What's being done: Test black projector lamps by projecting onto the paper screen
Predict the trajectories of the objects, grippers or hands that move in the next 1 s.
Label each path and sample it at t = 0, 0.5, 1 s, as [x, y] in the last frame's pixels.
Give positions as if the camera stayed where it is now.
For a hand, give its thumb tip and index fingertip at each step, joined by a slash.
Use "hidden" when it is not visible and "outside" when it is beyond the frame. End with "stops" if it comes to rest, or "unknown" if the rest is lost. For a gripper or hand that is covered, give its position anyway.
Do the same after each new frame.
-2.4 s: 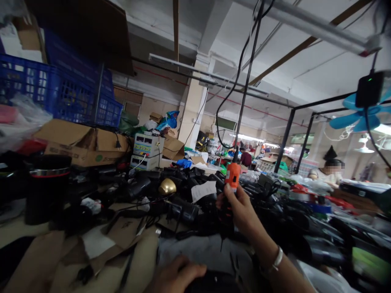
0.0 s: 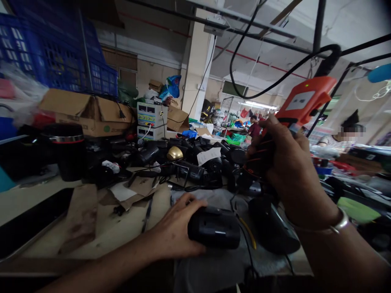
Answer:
orange and black electric screwdriver: [283, 130] [276, 152] [275, 146]
right hand: [268, 115]/[264, 131] [267, 139]/[259, 159] [271, 130]/[259, 144]

